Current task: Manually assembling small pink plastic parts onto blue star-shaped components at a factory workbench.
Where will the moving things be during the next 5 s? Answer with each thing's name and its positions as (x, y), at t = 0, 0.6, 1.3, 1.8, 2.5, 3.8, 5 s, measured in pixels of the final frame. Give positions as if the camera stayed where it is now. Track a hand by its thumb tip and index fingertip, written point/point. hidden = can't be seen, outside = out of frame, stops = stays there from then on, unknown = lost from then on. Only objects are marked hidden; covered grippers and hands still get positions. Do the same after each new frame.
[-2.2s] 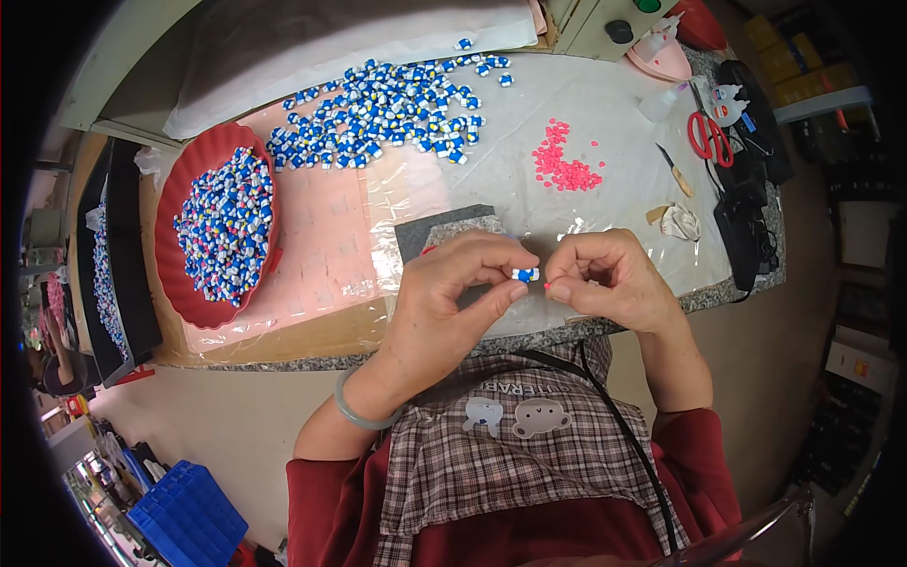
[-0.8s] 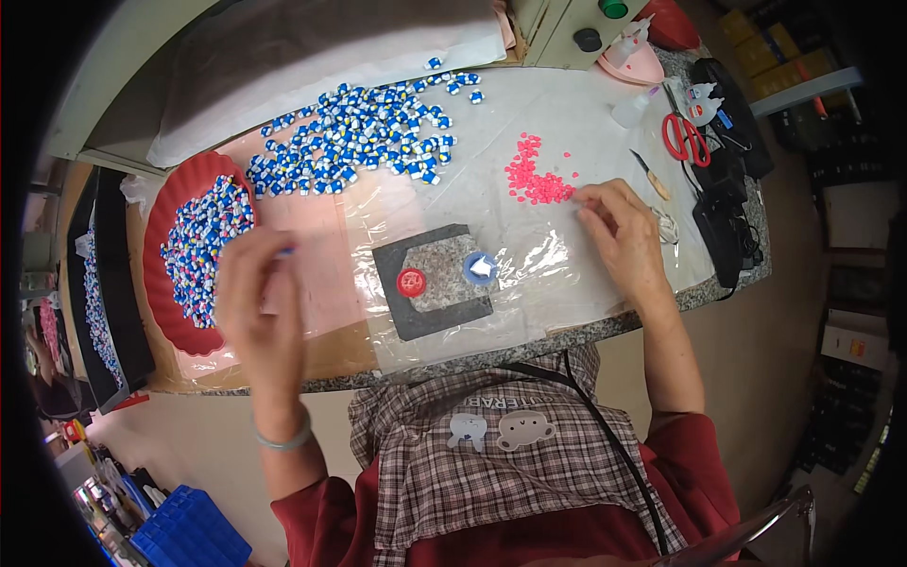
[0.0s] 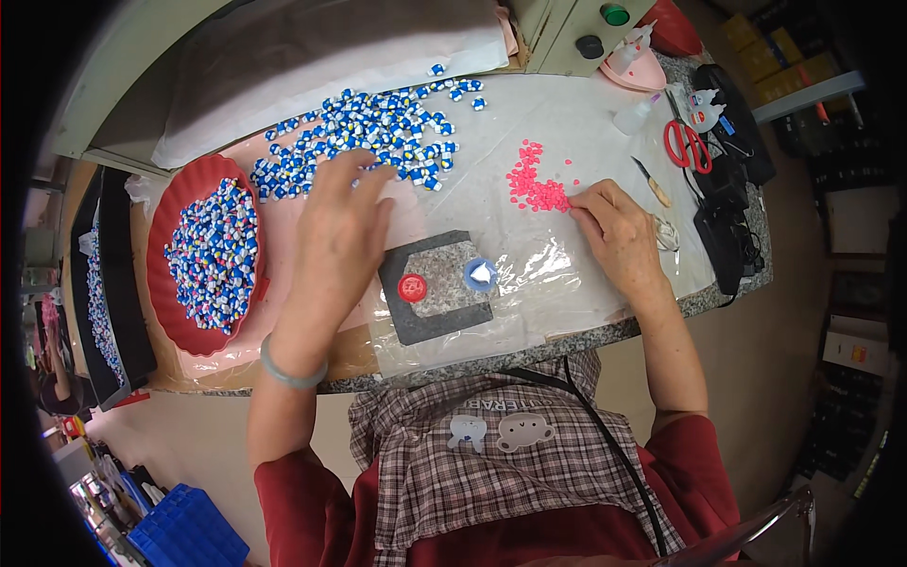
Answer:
blue and white toy component: hidden hidden (503, 232) hidden hidden (476, 328) (481, 314)
small pink plastic part: hidden (558, 226) (552, 238) (555, 262) (559, 299) (515, 278) (514, 297)
left hand: (377, 202)/(384, 171) (423, 189)/(439, 175) (485, 230)/(503, 218) (544, 273)/(556, 260) (549, 309)/(551, 304) (475, 342)/(486, 316) (476, 327)/(475, 300)
right hand: (581, 210)/(580, 200) (571, 224)/(569, 220) (559, 241)/(567, 221) (574, 267)/(563, 252) (572, 298)/(573, 288) (528, 281)/(529, 273) (519, 300)/(520, 291)

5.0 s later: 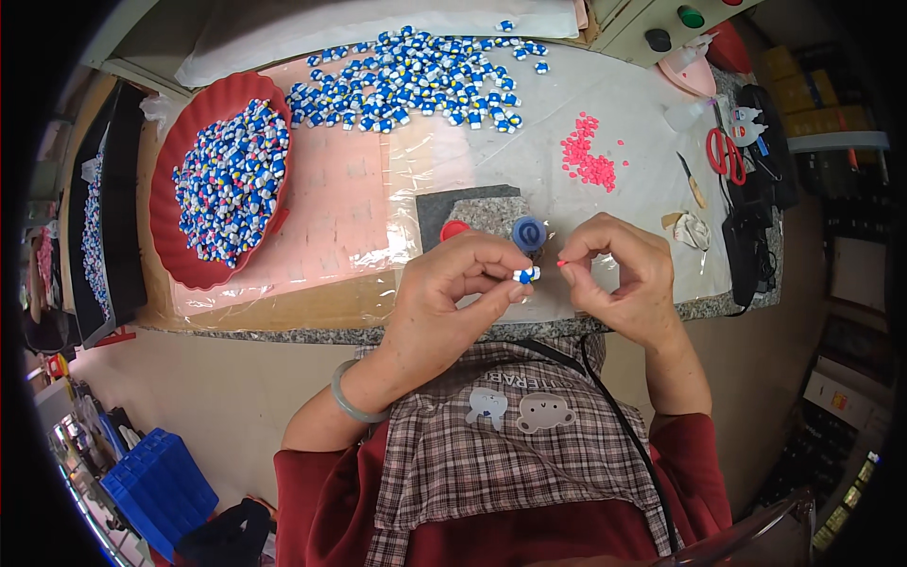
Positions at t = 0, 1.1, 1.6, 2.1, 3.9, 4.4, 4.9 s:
blue and white toy component: hidden hidden hidden hidden (573, 282) (565, 294) (557, 306)
small pink plastic part: hidden hidden hidden (588, 214) (594, 286) (591, 297) (597, 275)
left hand: (517, 288)/(521, 259) (520, 285)/(535, 275) (220, 189)/(219, 162) (499, 119)/(517, 113) (578, 291)/(586, 278) (585, 294)/(588, 289) (564, 316)/(572, 297)
right hand: (565, 267)/(570, 257) (543, 284)/(560, 259) (619, 194)/(621, 186) (607, 216)/(611, 211) (597, 289)/(608, 280) (593, 292)/(603, 285) (596, 275)/(605, 267)

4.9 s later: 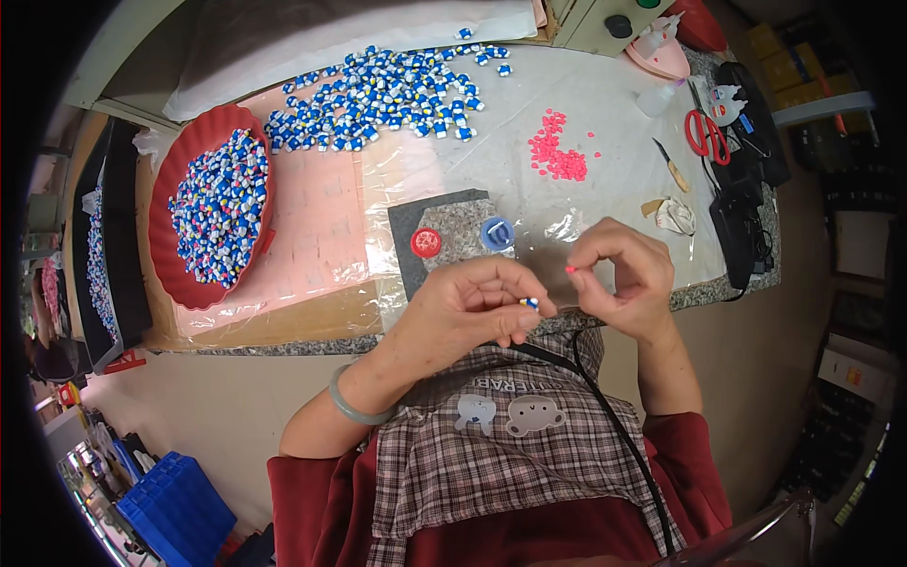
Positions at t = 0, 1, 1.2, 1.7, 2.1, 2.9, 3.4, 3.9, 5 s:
blue and white toy component: (529, 303) (488, 294) (485, 296) (487, 295) (498, 280) (511, 276) (520, 272) (276, 204) hidden
small pink plastic part: (570, 269) (521, 237) (524, 234) (539, 239) (543, 260) (522, 276) hidden hidden hidden
left hand: (536, 312)/(544, 293) (478, 305)/(493, 279) (478, 306)/(493, 278) (495, 314)/(510, 278) (496, 292)/(512, 261) (507, 289)/(508, 265) (511, 296)/(516, 279) (280, 213)/(276, 195) (462, 141)/(475, 135)
right hand: (570, 270)/(576, 260) (536, 237)/(533, 230) (538, 235)/(538, 228) (549, 242)/(550, 233) (553, 263)/(554, 252) (532, 277)/(532, 267) (525, 282)/(542, 260) (579, 194)/(579, 185) (554, 202)/(556, 197)

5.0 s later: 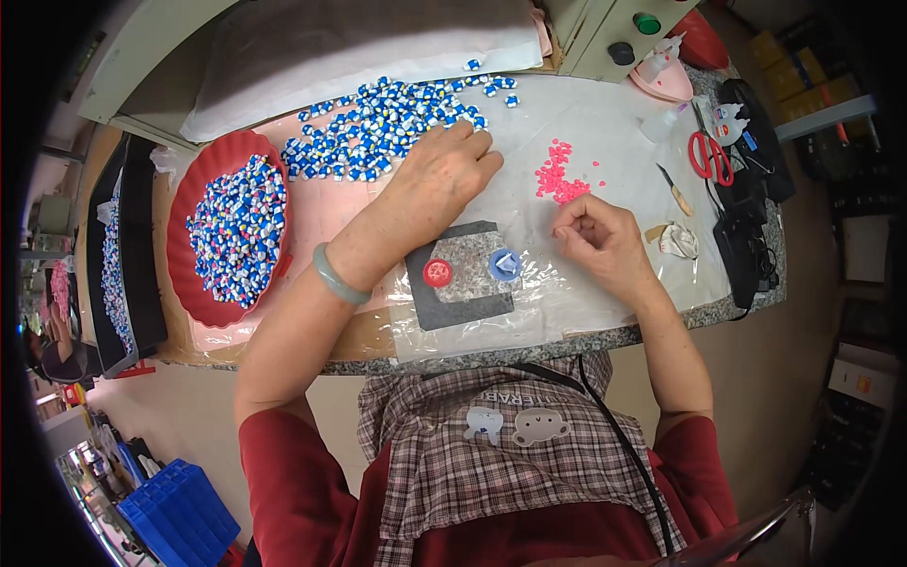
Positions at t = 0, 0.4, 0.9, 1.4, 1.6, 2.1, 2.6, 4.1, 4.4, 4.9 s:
blue and white toy component: hidden (534, 211) (568, 263) (556, 275) (555, 281) (553, 287) hidden (458, 286) (463, 286) (488, 288)
small pink plastic part: (556, 231) (573, 245) (582, 275) (582, 276) (586, 282) (580, 291) hidden (524, 268) (530, 269) (541, 273)
left hand: (472, 173)/(483, 167) (535, 225)/(551, 208) (573, 272)/(589, 254) (579, 282)/(576, 274) (582, 292)/(578, 281) (576, 299)/(577, 289) (574, 310)/(575, 302) (448, 290)/(459, 265) (456, 298)/(462, 267) (481, 300)/(488, 275)
right hand: (559, 231)/(562, 226) (578, 237)/(585, 219) (589, 269)/(596, 239) (587, 277)/(591, 265) (591, 282)/(593, 269) (588, 290)/(593, 283) (581, 300)/(588, 296) (538, 268)/(535, 257) (539, 268)/(533, 258) (550, 275)/(551, 267)

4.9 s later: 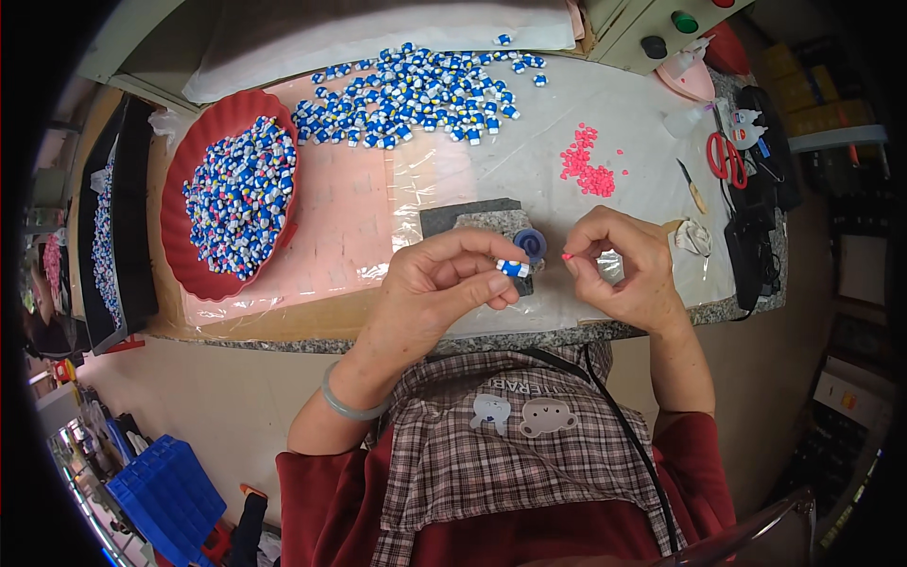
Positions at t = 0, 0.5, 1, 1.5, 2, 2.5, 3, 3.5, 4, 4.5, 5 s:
blue and white toy component: (513, 268) (536, 270) (544, 269) (472, 241) (393, 212) hidden hidden hidden hidden hidden hidden
blue and white toy component: hidden hidden hidden hidden hidden hidden hidden hidden (529, 163) (553, 258) (545, 259)
small pink plastic part: hidden hidden hidden hidden hidden hidden hidden hidden (595, 233) (581, 240) (567, 246)
left hand: (506, 281)/(514, 255) (530, 281)/(540, 257) (535, 282)/(545, 258) (534, 286)/(544, 276) (389, 222)/(398, 202) (374, 167)/(388, 137) (462, 123)/(482, 109) (471, 141)/(481, 138) (520, 171)/(531, 157) (563, 264)/(570, 251) (557, 263)/(558, 255)
right hand: (573, 259)/(577, 251) (580, 275)/(585, 265) (565, 274)/(569, 263) (557, 278)/(572, 262) (596, 247)/(602, 238) (615, 203)/(617, 197) (614, 217)/(616, 212) (609, 228)/(612, 221) (596, 237)/(604, 223) (577, 264)/(587, 241) (570, 265)/(583, 239)

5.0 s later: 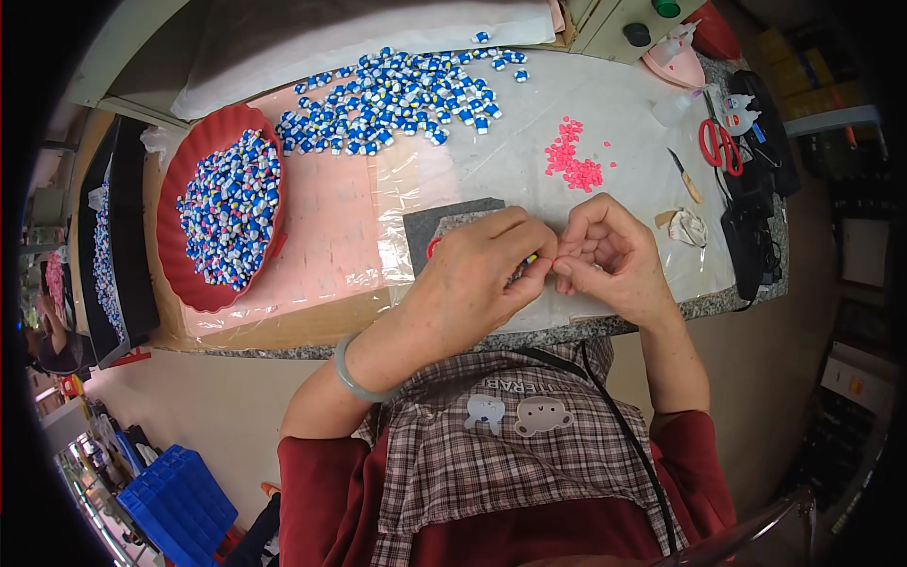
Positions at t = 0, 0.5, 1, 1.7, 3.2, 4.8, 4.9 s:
blue and white toy component: (530, 258) (483, 240) (484, 254) (513, 258) (220, 208) hidden hidden
small pink plastic part: (555, 244) (541, 251) (534, 251) (527, 258) hidden hidden hidden
left hand: (542, 262)/(543, 254) (477, 249)/(490, 227) (475, 266)/(490, 238) (505, 269)/(511, 244) (227, 205)/(221, 195) (464, 147)/(483, 140) (462, 154)/(481, 146)
right hand: (556, 263)/(569, 235) (545, 250)/(555, 223) (540, 249)/(545, 220) (535, 257)/(549, 224) (599, 195)/(602, 187) (593, 229)/(596, 221) (592, 229)/(596, 221)

